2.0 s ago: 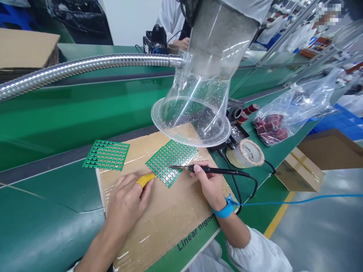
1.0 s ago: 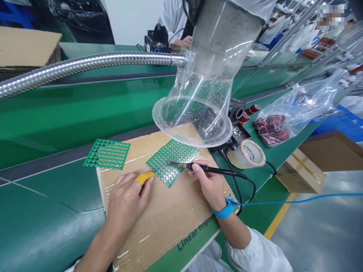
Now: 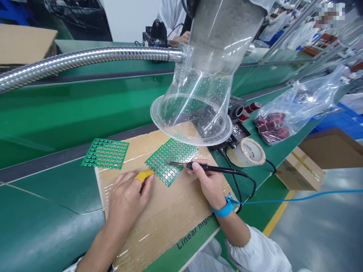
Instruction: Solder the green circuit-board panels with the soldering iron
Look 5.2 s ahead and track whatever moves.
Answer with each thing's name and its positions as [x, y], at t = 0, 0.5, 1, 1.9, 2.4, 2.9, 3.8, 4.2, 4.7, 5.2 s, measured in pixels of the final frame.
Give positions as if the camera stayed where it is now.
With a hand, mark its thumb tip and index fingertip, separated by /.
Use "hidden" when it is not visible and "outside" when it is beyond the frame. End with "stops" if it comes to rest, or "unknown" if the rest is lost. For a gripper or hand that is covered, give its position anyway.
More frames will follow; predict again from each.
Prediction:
black soldering iron: [201, 166] [199, 166] [230, 164] [227, 163] [200, 160] [199, 161] [198, 161] [199, 159] [198, 159] [196, 159]
thin silver solder wire: [85, 213] [84, 213] [87, 209] [78, 209] [80, 199] [84, 197] [83, 203] [85, 201] [87, 200] [88, 199]
left hand: [151, 177]/[144, 188] [151, 176]/[145, 183] [153, 178]/[145, 184] [144, 169]/[134, 183] [145, 173]/[135, 185] [146, 172]/[138, 181] [145, 171]/[137, 183] [147, 172]/[142, 177] [147, 170]/[142, 172] [147, 169]/[138, 179]
right hand: [193, 162]/[192, 162] [192, 161]/[190, 161] [227, 157]/[219, 156] [218, 157]/[212, 157] [190, 155]/[191, 158] [189, 156]/[189, 158] [188, 156]/[189, 159] [190, 154]/[190, 157] [188, 154]/[188, 155] [185, 155]/[185, 155]

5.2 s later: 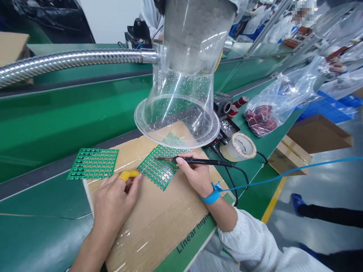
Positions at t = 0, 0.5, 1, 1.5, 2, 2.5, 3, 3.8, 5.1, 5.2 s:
thin silver solder wire: [75, 217] [76, 215] [76, 215] [75, 217] [75, 215] [77, 212] [73, 217] [75, 215] [67, 224] [67, 224]
left hand: [140, 176]/[131, 187] [142, 174]/[133, 187] [137, 175]/[135, 176] [136, 174]/[132, 181] [137, 174]/[134, 176] [138, 172]/[135, 176] [136, 172]/[132, 180] [137, 172]/[128, 184] [134, 178]/[127, 191] [134, 177]/[127, 191]

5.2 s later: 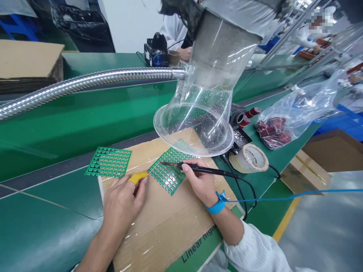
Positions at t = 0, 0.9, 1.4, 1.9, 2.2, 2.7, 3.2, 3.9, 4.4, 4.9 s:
black soldering iron: [193, 167] [193, 166] [198, 168] [196, 168] [196, 168] [205, 171] [200, 172] [200, 171] [203, 171] [257, 171]
thin silver solder wire: [85, 216] [86, 213] [86, 210] [90, 209] [88, 210] [89, 204] [89, 203] [88, 202] [90, 203] [101, 182]
left hand: [146, 178]/[138, 191] [147, 177]/[141, 184] [149, 179]/[144, 182] [151, 178]/[144, 185] [150, 178]/[144, 185] [153, 179]/[141, 191] [154, 179]/[144, 188] [154, 177]/[145, 186] [154, 178]/[142, 190] [151, 179]/[141, 191]
right hand: [184, 164]/[183, 163] [183, 164]/[183, 162] [190, 163]/[188, 166] [188, 163]/[187, 166] [188, 163]/[187, 166] [195, 165]/[194, 168] [190, 167]/[189, 168] [191, 167]/[190, 168] [194, 166]/[193, 168] [260, 166]/[247, 164]

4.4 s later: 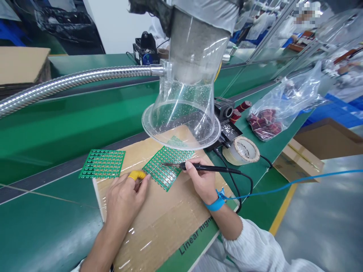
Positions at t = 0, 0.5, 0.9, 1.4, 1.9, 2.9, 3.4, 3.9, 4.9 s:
black soldering iron: [196, 166] [246, 162] [278, 167] [220, 167] [183, 167] [183, 166] [187, 165] [187, 167] [190, 167]
thin silver solder wire: [84, 205] [95, 184] [83, 195] [76, 211] [59, 218] [70, 210] [68, 212] [73, 209] [77, 208]
left hand: [148, 176]/[138, 189] [146, 177]/[136, 189] [143, 184]/[127, 200] [145, 192]/[138, 195] [135, 185]/[127, 194] [138, 181]/[125, 198] [138, 182]/[126, 196] [141, 183]/[131, 193] [144, 181]/[133, 192]
right hand: [186, 162]/[186, 164] [248, 157]/[238, 156] [276, 159]/[269, 165] [208, 161]/[208, 164] [172, 164]/[172, 162] [173, 162]/[173, 162] [178, 162]/[178, 159] [177, 165]/[177, 165] [181, 164]/[181, 164]

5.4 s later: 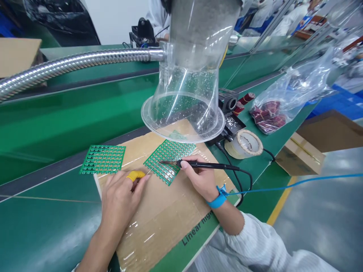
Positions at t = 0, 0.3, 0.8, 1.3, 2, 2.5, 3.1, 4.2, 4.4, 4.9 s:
black soldering iron: [192, 164] [192, 164] [192, 163] [199, 165] [196, 164] [198, 164] [201, 166] [208, 166] [205, 167] [203, 167]
thin silver solder wire: [82, 201] [84, 195] [85, 196] [85, 199] [87, 199] [88, 197] [90, 194] [91, 198] [93, 194] [97, 190]
left hand: [148, 176]/[139, 184] [149, 174]/[140, 184] [147, 175]/[141, 185] [148, 179]/[147, 180] [150, 176]/[149, 174] [150, 177]/[149, 174] [154, 179]/[152, 179] [154, 178]/[152, 180] [156, 180]/[155, 180] [159, 178]/[156, 182]
right hand: [181, 161]/[181, 161] [182, 161]/[182, 161] [182, 161]/[182, 161] [189, 160]/[188, 163] [186, 161]/[185, 162] [189, 160]/[188, 163] [192, 162]/[192, 165] [198, 161]/[197, 166] [195, 162]/[195, 167] [194, 163]/[193, 167]

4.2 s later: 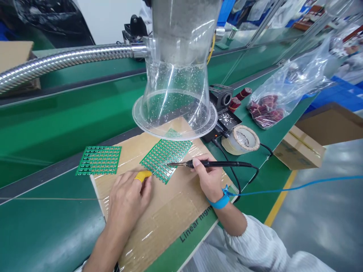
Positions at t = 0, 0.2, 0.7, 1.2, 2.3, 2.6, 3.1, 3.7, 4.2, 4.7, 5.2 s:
black soldering iron: [203, 163] [200, 164] [198, 164] [198, 164] [288, 157] [281, 159] [203, 170] [199, 169] [205, 172] [203, 172] [202, 173]
thin silver solder wire: [86, 199] [88, 195] [92, 191] [82, 199] [85, 197] [66, 172] [68, 161] [70, 160] [69, 153] [68, 145] [71, 146]
left hand: [150, 177]/[148, 179] [152, 178]/[151, 179] [155, 177]/[153, 181] [150, 181]/[142, 192] [151, 186]/[137, 199] [148, 184]/[136, 199] [148, 185]/[142, 193] [150, 183]/[142, 195] [152, 184]/[148, 193] [154, 183]/[152, 186] [154, 182]/[151, 187]
right hand: [193, 158]/[193, 163] [191, 160]/[191, 164] [189, 160]/[189, 165] [188, 160]/[189, 165] [291, 147]/[282, 155] [281, 152]/[266, 153] [191, 166]/[191, 166] [187, 167]/[187, 166] [196, 167]/[196, 167] [192, 169]/[192, 168] [192, 169]/[192, 169]

